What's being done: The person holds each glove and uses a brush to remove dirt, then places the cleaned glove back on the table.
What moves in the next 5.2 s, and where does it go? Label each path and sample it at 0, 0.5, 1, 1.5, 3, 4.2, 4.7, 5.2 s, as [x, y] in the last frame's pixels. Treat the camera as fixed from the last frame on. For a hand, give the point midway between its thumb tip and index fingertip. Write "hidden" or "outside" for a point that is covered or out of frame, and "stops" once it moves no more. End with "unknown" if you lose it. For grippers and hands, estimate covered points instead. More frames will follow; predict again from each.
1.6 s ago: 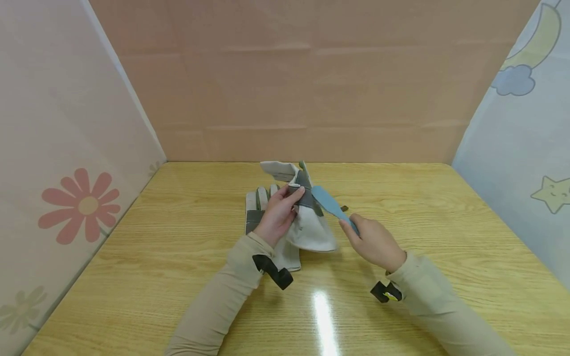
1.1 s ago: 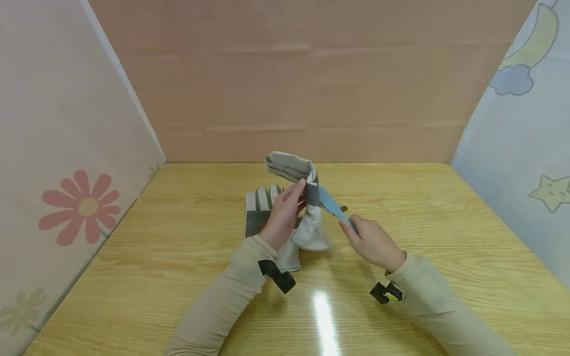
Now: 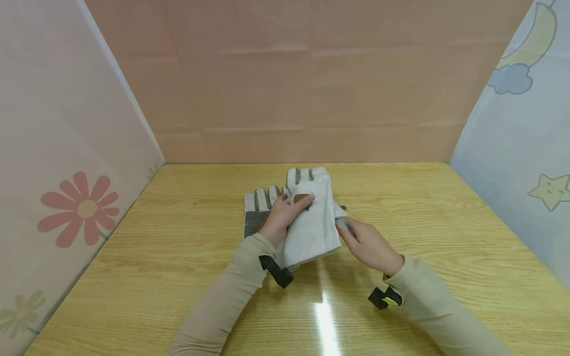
white and gray work glove: [313, 211] [325, 207] [325, 207] [316, 201] [311, 210] stops
blue cleaning brush: [339, 222] [344, 218] [348, 213] [353, 209] [334, 201] [332, 200] [331, 198] [336, 200]
left hand: [302, 195] [301, 192] [305, 194] [300, 182] [302, 189] stops
right hand: [346, 234] [356, 221] [359, 220] [370, 231] [352, 227] [351, 227] [348, 224] [352, 225]

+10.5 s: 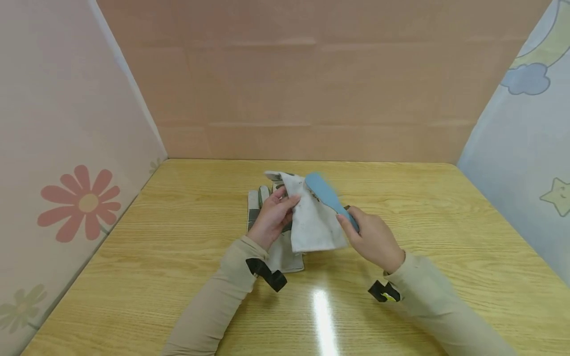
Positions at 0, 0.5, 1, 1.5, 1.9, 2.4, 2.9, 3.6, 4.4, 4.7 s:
blue cleaning brush: [331, 200] [337, 200] [340, 202] [337, 200] [340, 197] [343, 200] [337, 201] [339, 196] [337, 197] [338, 203]
right hand: [349, 225] [352, 225] [358, 228] [353, 227] [359, 226] [362, 227] [354, 228] [358, 225] [356, 225] [356, 231]

